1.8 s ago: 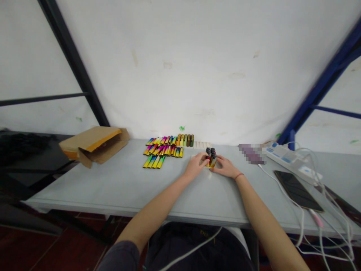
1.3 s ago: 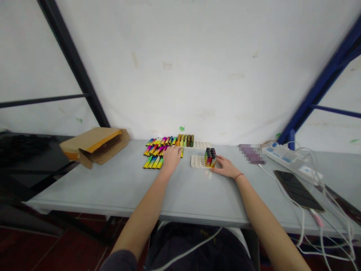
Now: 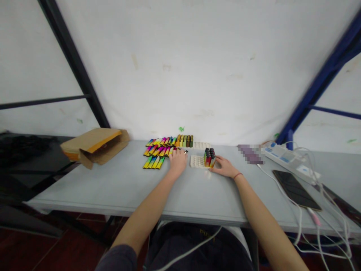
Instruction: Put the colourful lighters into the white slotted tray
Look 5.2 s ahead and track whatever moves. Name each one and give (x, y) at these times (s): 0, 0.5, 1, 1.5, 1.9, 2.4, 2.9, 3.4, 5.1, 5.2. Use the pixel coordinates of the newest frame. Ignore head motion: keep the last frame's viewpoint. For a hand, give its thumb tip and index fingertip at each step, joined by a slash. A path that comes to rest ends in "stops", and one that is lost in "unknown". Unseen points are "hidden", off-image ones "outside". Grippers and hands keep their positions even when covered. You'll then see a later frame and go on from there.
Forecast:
green and yellow lighter: (184, 153) (186, 155) (185, 154) (182, 154) (181, 152) (188, 146) (201, 152) stops
left hand: (186, 155)/(185, 154) (188, 148)/(186, 149) (184, 145)/(187, 154) (179, 149)/(183, 155) (178, 148)/(181, 154) (191, 145)/(190, 146) (201, 150)/(204, 149) (198, 150)/(200, 147) unknown

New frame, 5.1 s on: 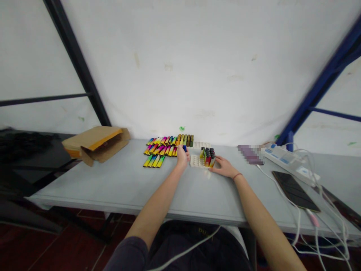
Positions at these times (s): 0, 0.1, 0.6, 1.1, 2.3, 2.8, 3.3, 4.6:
blue and yellow lighter: hidden (185, 150) (184, 150) (199, 152) (202, 154) stops
silver and yellow lighter: (175, 151) (175, 151) (175, 151) (175, 151) (175, 151) (179, 151) (183, 151) (183, 150)

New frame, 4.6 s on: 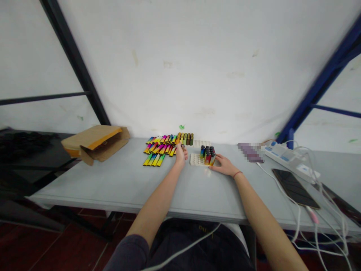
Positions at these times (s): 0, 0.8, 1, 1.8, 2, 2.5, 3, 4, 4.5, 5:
silver and yellow lighter: (183, 148) (179, 148) (178, 149) (201, 153) (202, 155) stops
magenta and yellow lighter: (173, 151) (173, 151) (173, 151) (173, 151) (173, 151) (178, 147) (184, 151) (184, 148) stops
left hand: (180, 142)/(184, 149) (176, 143)/(179, 148) (175, 143)/(179, 148) (204, 153)/(203, 150) (204, 154)/(204, 150) (180, 149)/(180, 147) (184, 152)/(184, 151) (180, 138)/(185, 147) (180, 142)/(183, 148) (180, 142)/(184, 148)

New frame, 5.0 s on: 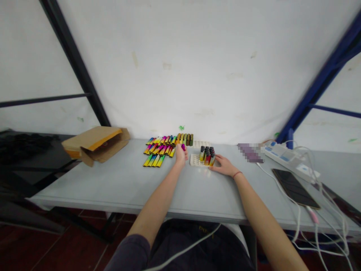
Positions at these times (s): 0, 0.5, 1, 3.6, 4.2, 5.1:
magenta and yellow lighter: (184, 148) (195, 151) (202, 156) (202, 157) (202, 157) hidden
silver and yellow lighter: (173, 151) (173, 151) (173, 151) hidden (179, 147) (201, 157)
left hand: (180, 142)/(184, 149) (200, 148)/(199, 148) (204, 157)/(204, 153) unknown

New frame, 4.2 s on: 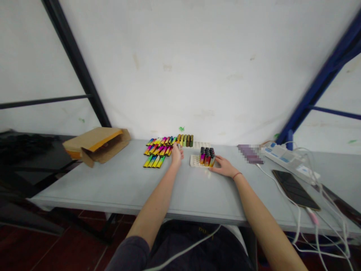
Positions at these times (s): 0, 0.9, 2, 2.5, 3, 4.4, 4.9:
silver and yellow lighter: (179, 148) (201, 158) stops
magenta and yellow lighter: (148, 150) hidden (146, 151) (170, 140) (183, 147) (183, 151) (196, 152)
left hand: (176, 142)/(181, 146) (204, 160)/(204, 156) (158, 150)/(157, 149) (172, 143)/(169, 139) (182, 138)/(184, 144) (179, 146)/(184, 150) (196, 147)/(196, 146)

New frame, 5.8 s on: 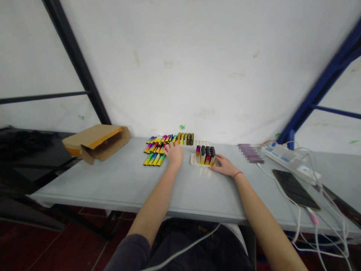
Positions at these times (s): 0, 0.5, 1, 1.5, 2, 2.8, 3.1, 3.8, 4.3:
magenta and yellow lighter: (162, 149) (161, 146) (180, 142) (183, 148) (182, 148) (181, 148) (184, 148) (197, 152) (198, 154)
left hand: (180, 147)/(181, 143) (170, 144)/(171, 145) (178, 137)/(181, 141) (183, 141)/(183, 143) (180, 140)/(182, 149) (178, 141)/(182, 148) (180, 141)/(185, 148) (200, 151)/(200, 149) (193, 149)/(195, 145)

